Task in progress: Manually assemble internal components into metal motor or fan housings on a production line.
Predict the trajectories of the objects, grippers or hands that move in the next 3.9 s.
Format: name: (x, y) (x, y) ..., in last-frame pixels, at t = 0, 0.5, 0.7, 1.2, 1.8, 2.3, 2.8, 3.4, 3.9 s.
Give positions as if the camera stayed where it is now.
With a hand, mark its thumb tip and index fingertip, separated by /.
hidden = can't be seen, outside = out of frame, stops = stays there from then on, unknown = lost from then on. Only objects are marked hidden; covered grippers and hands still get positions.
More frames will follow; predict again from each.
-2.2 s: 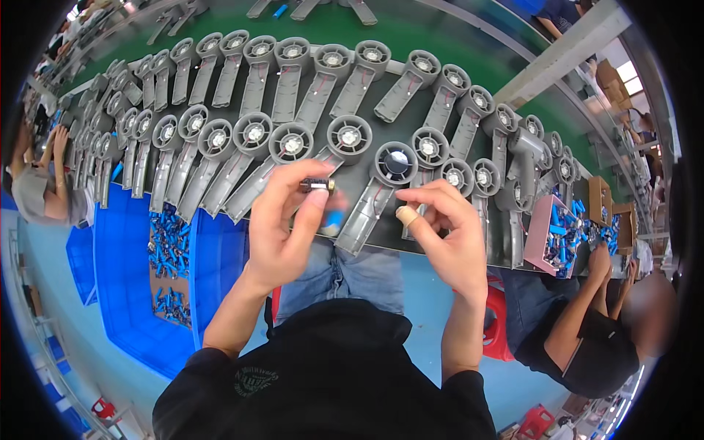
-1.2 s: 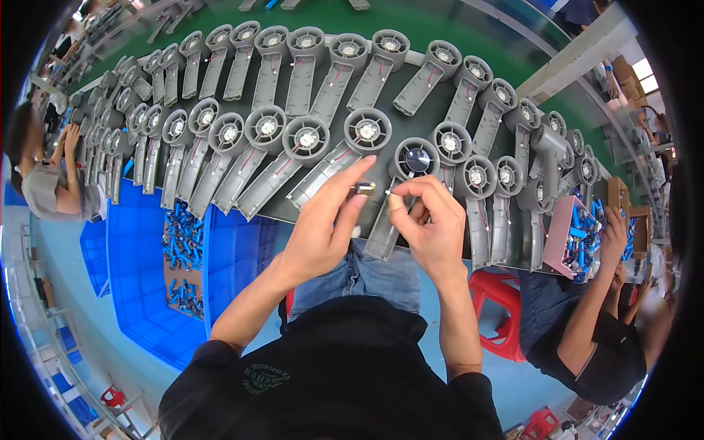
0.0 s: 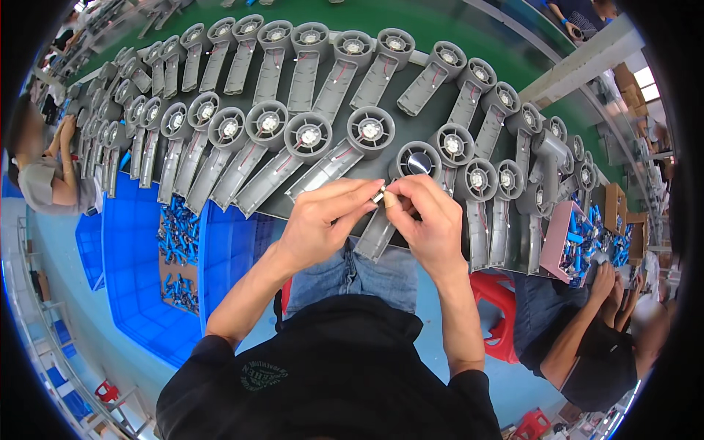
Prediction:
grey fan housing with black cap: (400, 192) (400, 187) (459, 98) (434, 9) outside stops
blue battery with circuit board: (375, 199) (379, 176) (423, 50) outside stops
grey fan housing: hidden hidden hidden (159, 8) (159, 15) outside (372, 189) (390, 179) (393, 189)
blue battery with circuit board: hidden hidden hidden hidden hidden hidden (577, 211) (600, 204) (487, 200)
left hand: (366, 206)/(382, 180) (378, 186)/(387, 160) (425, 58)/(429, 40) outside (157, 34)/(152, 33) (142, 13)/(150, 1) (342, 256)/(355, 226) (379, 248)/(380, 210) (432, 230)/(465, 205)
right hand: (390, 193)/(394, 188) (392, 237)/(399, 245) (471, 172)/(470, 193) (444, 29)/(450, 42) (462, 36)/(474, 42) (569, 172)/(564, 184) (582, 215)/(583, 216) (602, 198)/(599, 199) (506, 196)/(495, 176)

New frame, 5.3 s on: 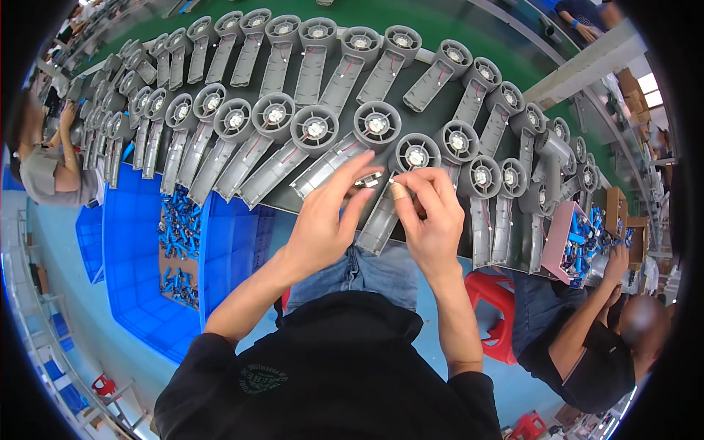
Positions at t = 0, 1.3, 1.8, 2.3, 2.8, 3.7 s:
blue battery with circuit board: (368, 181) (374, 209) (375, 207) (372, 207) stops
left hand: (368, 192)/(375, 155) (371, 200)/(387, 172) (371, 196)/(390, 174) (367, 195)/(388, 171) (366, 197)/(386, 172) (371, 200)/(395, 175)

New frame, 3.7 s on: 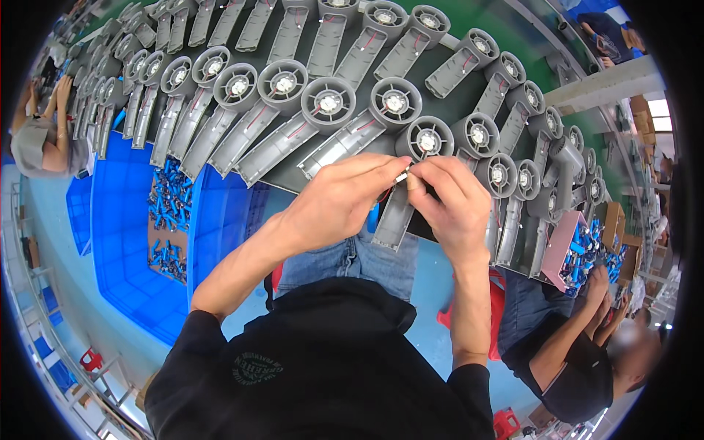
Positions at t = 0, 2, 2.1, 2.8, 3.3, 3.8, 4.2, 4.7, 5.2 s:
blue battery with circuit board: (384, 198) outside stops
grey fan housing: hidden outside outside (281, 118) (395, 168) (428, 167) stops
blue battery with circuit board: hidden hidden hidden hidden (587, 247) (603, 212) (448, 171) (413, 168) (387, 166)
left hand: (382, 184)/(411, 161) outside outside (185, 162)/(192, 142) (360, 221)/(358, 210) (436, 201)/(455, 172) (398, 163)/(412, 124) (401, 192)/(403, 187) (384, 176)/(393, 151)
right hand: (414, 174)/(419, 170) (464, 13)/(476, 23) (470, 14)/(482, 24) (602, 253)/(602, 249) (587, 250)/(593, 242) (608, 228)/(598, 199) (479, 187)/(461, 162) (432, 187)/(427, 172) (414, 178)/(413, 166)

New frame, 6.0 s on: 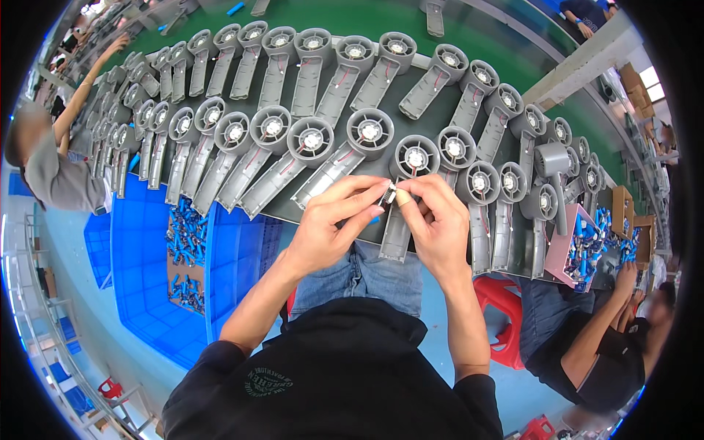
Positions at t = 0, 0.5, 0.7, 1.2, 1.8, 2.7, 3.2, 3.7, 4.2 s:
grey fan housing: (407, 189) (407, 189) (407, 189) (407, 189) (409, 192) outside outside stops
blue battery with circuit board: (382, 205) (378, 208) (374, 208) (371, 209) (396, 193) outside stops
grey fan housing: (435, 16) (435, 16) (435, 16) (435, 16) (435, 16) (435, 16) outside (407, 148) (417, 203)
blue battery with circuit board: hidden hidden hidden hidden hidden hidden hidden (588, 234) (617, 238)
left hand: (376, 211)/(388, 185) (373, 208)/(387, 185) (370, 205)/(385, 183) (367, 204)/(383, 183) (384, 211)/(396, 186) outside outside (387, 140)/(410, 68) (399, 194)/(410, 154)
right hand: (401, 194)/(402, 188) (397, 196)/(402, 188) (397, 193)/(402, 187) (393, 196)/(399, 188) (408, 252)/(407, 260) (323, 8)/(323, 22) (500, 52)/(511, 66) (594, 237)/(596, 240) (621, 246)/(625, 236)

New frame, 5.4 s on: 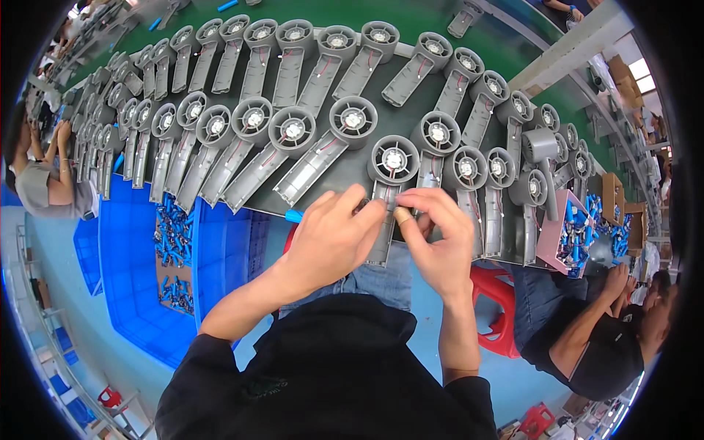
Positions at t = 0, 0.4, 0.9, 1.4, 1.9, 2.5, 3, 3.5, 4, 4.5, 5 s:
grey fan housing: (388, 187) (388, 187) (388, 187) (388, 187) (388, 187) (388, 187) (388, 187) (388, 187) (370, 4) outside outside
blue battery with circuit board: (299, 216) (345, 197) (318, 205) (341, 194) (361, 191) (372, 195) (359, 214) (361, 198) outside outside outside
grey fan housing: (464, 18) (464, 18) (464, 18) (464, 18) (464, 18) (464, 18) (464, 18) (464, 18) (464, 18) (464, 18) outside
left hand: (380, 222)/(379, 211) (358, 201)/(363, 187) (361, 207)/(372, 188) (365, 191)/(368, 194) (352, 197)/(360, 165) (358, 207)/(375, 181) (354, 204)/(370, 184) (357, 194)/(373, 174) outside outside outside
right hand: (403, 213)/(401, 200) (380, 205)/(382, 193) (386, 201)/(389, 192) (383, 202)/(384, 192) (384, 194)/(390, 187) (386, 192)/(390, 186) (382, 194)/(386, 188) (397, 249)/(407, 251) (390, 71)/(390, 106) (300, 1)/(303, 16) (505, 67)/(509, 73)

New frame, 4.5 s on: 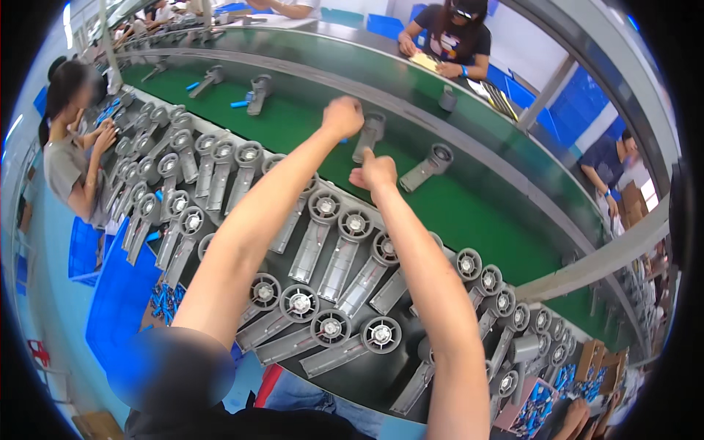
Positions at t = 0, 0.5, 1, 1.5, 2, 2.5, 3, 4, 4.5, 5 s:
blue battery with circuit board: (347, 134) (344, 159) stops
grey fan housing: (427, 167) (423, 155) (399, 384) (388, 377) (389, 379) (398, 387) stops
blue battery with circuit board: hidden hidden hidden hidden (524, 431) (566, 420) (499, 393) (396, 397) (370, 384) (369, 383)
blue battery with circuit board: hidden hidden hidden hidden hidden hidden hidden (436, 397) (427, 396) (429, 381)
left hand: (363, 108)/(365, 109) (430, 146)/(435, 125) (392, 369)/(425, 328) (389, 372)/(410, 342) (386, 371)/(411, 341) (395, 374)/(417, 356) (479, 402)/(509, 387) (399, 388)/(421, 367) (373, 399)/(377, 393) (372, 383)/(381, 377)
right hand: (367, 151)/(364, 167) (515, 308)/(518, 302) (554, 393)/(556, 391) (548, 404)/(546, 411) (529, 429)/(534, 429) (573, 423)/(575, 417) (516, 397)/(516, 381) (450, 390)/(449, 383) (432, 400)/(440, 393) (387, 383)/(390, 376)

